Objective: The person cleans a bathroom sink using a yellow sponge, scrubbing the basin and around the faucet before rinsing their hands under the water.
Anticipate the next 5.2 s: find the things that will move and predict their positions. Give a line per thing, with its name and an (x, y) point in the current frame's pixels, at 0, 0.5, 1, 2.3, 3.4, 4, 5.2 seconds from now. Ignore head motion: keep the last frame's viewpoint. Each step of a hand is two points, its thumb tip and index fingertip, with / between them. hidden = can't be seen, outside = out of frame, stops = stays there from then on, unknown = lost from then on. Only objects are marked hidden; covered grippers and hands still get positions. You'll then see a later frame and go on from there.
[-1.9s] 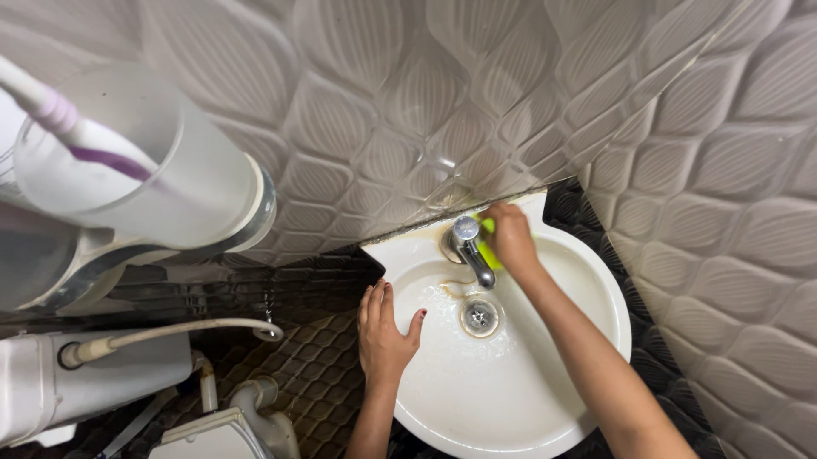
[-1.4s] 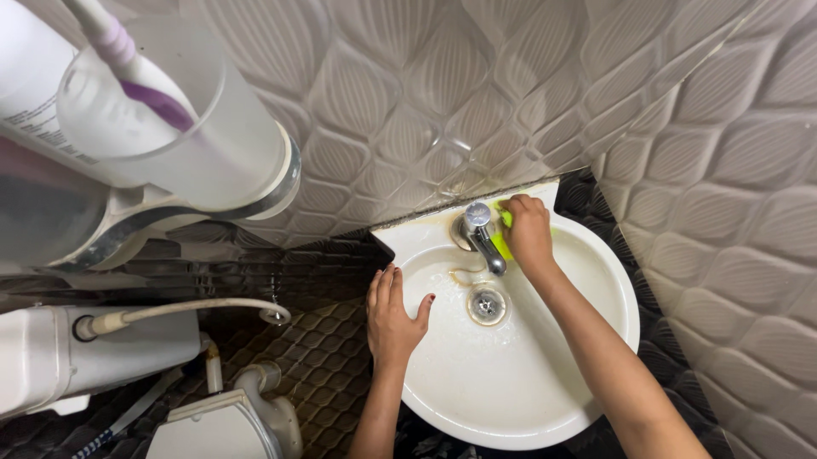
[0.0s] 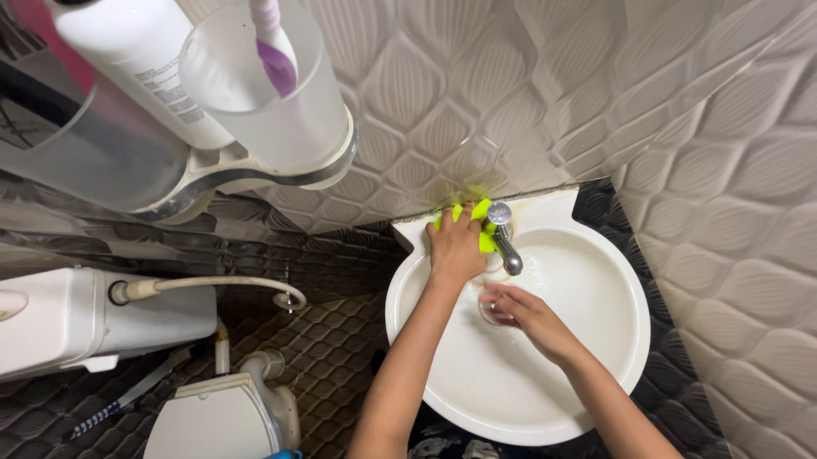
neon yellow sponge cloth: (475, 227) (466, 246) (470, 244) (467, 246) (431, 248) (469, 237) (480, 249)
left hand: (476, 253)/(474, 225) (459, 252)/(465, 231) (463, 247)/(467, 237) (466, 256)/(466, 230) (428, 249)/(422, 223) (477, 246)/(465, 225) (467, 251)/(474, 236)
right hand: (504, 296)/(491, 281) (572, 306)/(562, 292) (601, 308)/(599, 292) (593, 309)/(592, 300) stops

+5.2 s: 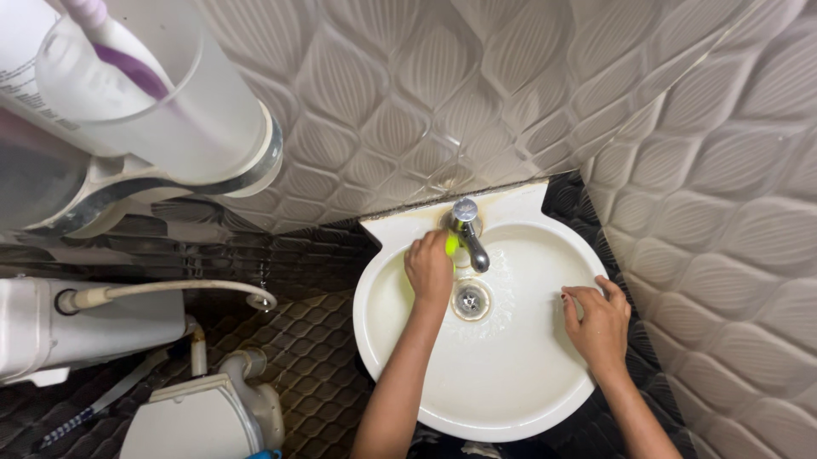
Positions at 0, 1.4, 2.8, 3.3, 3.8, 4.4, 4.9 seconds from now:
neon yellow sponge cloth: (451, 244) (513, 276) (542, 252) (527, 249) (544, 331) (453, 346) (399, 341)
left hand: (437, 246)/(444, 231) (490, 279)/(485, 269) (421, 245)/(414, 223) (390, 280)/(380, 252) (399, 280)/(379, 252) (395, 278)/(379, 254) (394, 280)/(385, 265)
right hand: (566, 300)/(566, 292) (509, 252)/(512, 235) (547, 223)/(533, 205) (537, 224)/(545, 201) (581, 318)/(589, 293) (494, 347)/(485, 299) (398, 341)/(411, 306)

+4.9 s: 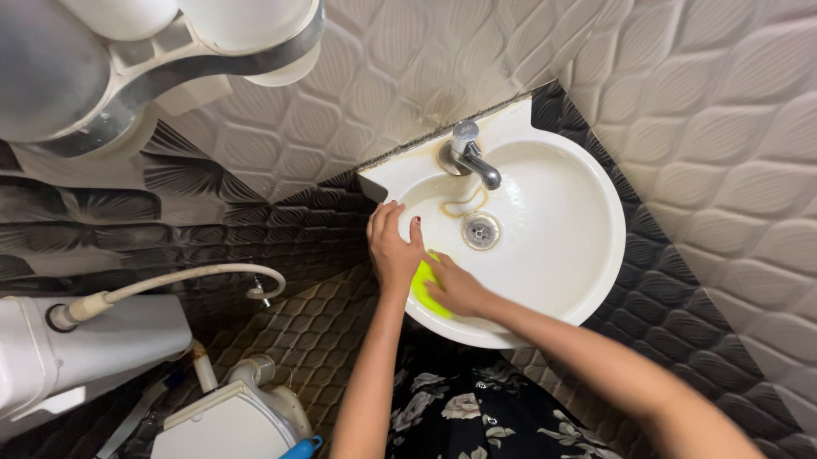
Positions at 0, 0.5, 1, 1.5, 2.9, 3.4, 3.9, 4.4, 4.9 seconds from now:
neon yellow sponge cloth: (429, 287) (431, 266) (458, 252) (455, 260) (427, 267) (596, 221) (425, 294) (548, 275) (421, 261)
left hand: (415, 220)/(402, 207) (418, 222)/(406, 211) (421, 225)/(410, 213) (422, 222)/(411, 211) (418, 221)/(411, 211) (420, 225)/(411, 214) (421, 228)/(420, 216) (402, 220)/(412, 205) (419, 228)/(419, 212)
right hand: (429, 286)/(431, 252) (441, 271)/(441, 244) (480, 253)/(459, 231) (472, 263)/(451, 241) (429, 293)/(399, 265) (565, 244)/(561, 233) (427, 310)/(404, 277) (521, 299)/(509, 278) (392, 281)/(393, 257)

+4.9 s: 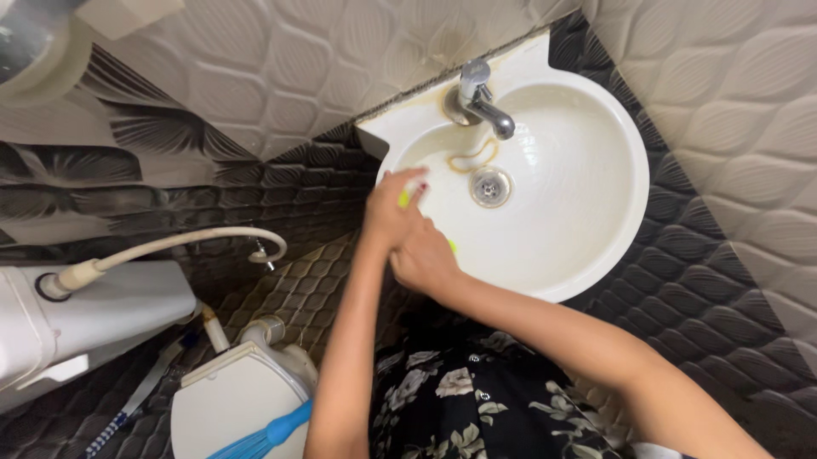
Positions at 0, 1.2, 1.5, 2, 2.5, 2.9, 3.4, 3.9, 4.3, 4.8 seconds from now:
neon yellow sponge cloth: (425, 226) (529, 283) (600, 231) (563, 258) (610, 128) (618, 214) (589, 92) (620, 134) (545, 87) (600, 129)
left hand: (421, 190)/(421, 173) (538, 316)/(517, 265) (605, 256)/(568, 244) (584, 296)/(576, 251) (616, 138)/(615, 110) (621, 244)/(637, 217) (603, 100)/(585, 90) (635, 149)/(625, 132) (553, 97)/(536, 81) (608, 140)/(597, 120)
right hand: (395, 247)/(395, 222) (501, 316)/(501, 292) (564, 284)/(558, 256) (588, 293)/(583, 270) (681, 271)/(678, 253) (663, 248)/(661, 229) (632, 240)/(640, 211) (613, 234)/(631, 213) (608, 232)/(627, 213) (609, 231)/(623, 208)

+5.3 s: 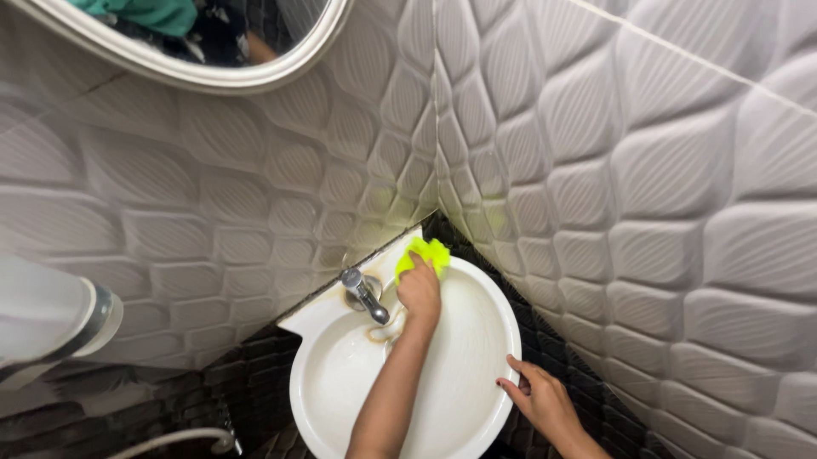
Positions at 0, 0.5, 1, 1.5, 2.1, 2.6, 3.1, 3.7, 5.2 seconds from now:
neon yellow sponge cloth: (425, 256) (425, 229) (447, 267) (527, 343) outside outside outside (309, 429) (295, 327)
left hand: (432, 261)/(411, 251) (436, 238)/(419, 245) (451, 279)/(429, 256) (524, 359)/(519, 326) outside/(431, 451) outside outside (335, 439)/(303, 427) (318, 337)/(311, 331)
right hand: (501, 382)/(510, 351) (503, 378)/(512, 352) (507, 367)/(522, 353) (508, 389)/(518, 368) outside/(435, 446) outside outside outside/(329, 452) (317, 336)/(305, 329)

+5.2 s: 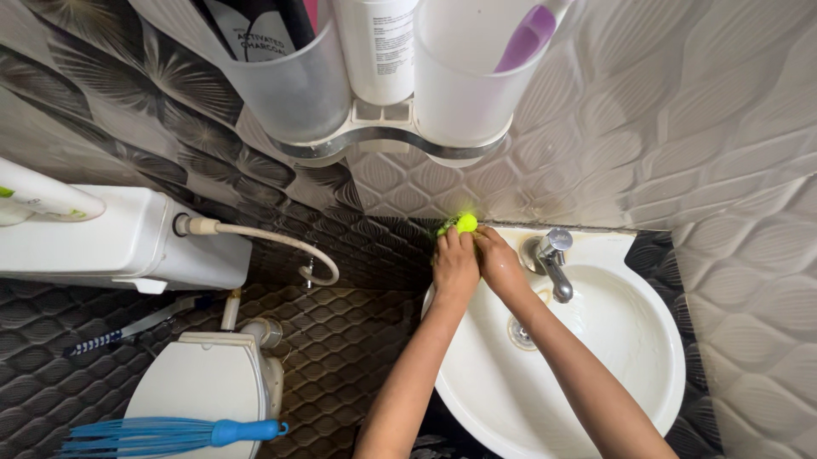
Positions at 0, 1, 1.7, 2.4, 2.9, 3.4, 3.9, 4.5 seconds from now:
neon yellow sponge cloth: (460, 227) (467, 222) (439, 270) (436, 412) (522, 381) (471, 341) (474, 348) (452, 317)
left hand: (469, 249)/(465, 239) (476, 244)/(474, 234) (447, 283)/(443, 276) (454, 385)/(439, 390) (552, 405)/(549, 386) (488, 339)/(486, 333) (486, 369)/(487, 345) (473, 322)/(470, 322)
right hand: (478, 250)/(471, 236) (485, 246)/(484, 239) (462, 283)/(451, 265) (465, 396)/(458, 384) (559, 379)/(565, 383) (513, 379)/(508, 354) (497, 375)/(497, 338) (468, 353)/(467, 323)

